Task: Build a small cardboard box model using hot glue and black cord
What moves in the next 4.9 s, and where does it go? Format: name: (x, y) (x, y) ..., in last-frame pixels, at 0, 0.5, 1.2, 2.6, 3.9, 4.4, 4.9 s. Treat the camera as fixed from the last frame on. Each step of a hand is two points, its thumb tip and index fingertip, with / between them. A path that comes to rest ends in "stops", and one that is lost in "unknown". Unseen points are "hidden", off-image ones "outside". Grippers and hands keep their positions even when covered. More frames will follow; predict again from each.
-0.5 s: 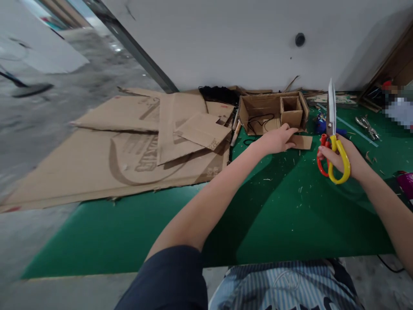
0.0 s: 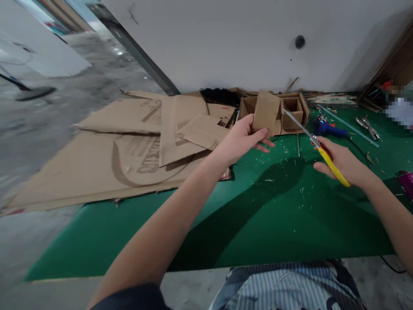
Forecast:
scissors with red and yellow handles: (316, 143) (308, 153) (310, 153) (308, 155) (313, 150) stops
small cardboard rectangle: (267, 114) (277, 123) (283, 128) (279, 156) (278, 159) stops
left hand: (272, 130)/(266, 128) (276, 140)/(274, 143) (281, 144)/(279, 148) (288, 161)/(284, 163) (282, 163)/(282, 149) (283, 167)/(282, 153) (284, 167)/(282, 154)
right hand: (309, 163)/(312, 140) (303, 172)/(306, 147) (303, 169)/(306, 154) (306, 166)/(315, 158) (387, 122)/(388, 116) (385, 120)/(397, 115) (402, 114)/outside

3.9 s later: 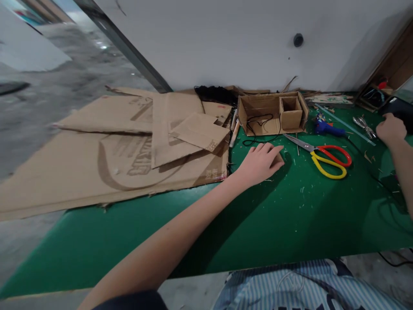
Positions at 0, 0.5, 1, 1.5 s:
right hand: (382, 122)/(382, 116) (380, 120)/(391, 115) (396, 114)/outside (392, 115)/outside

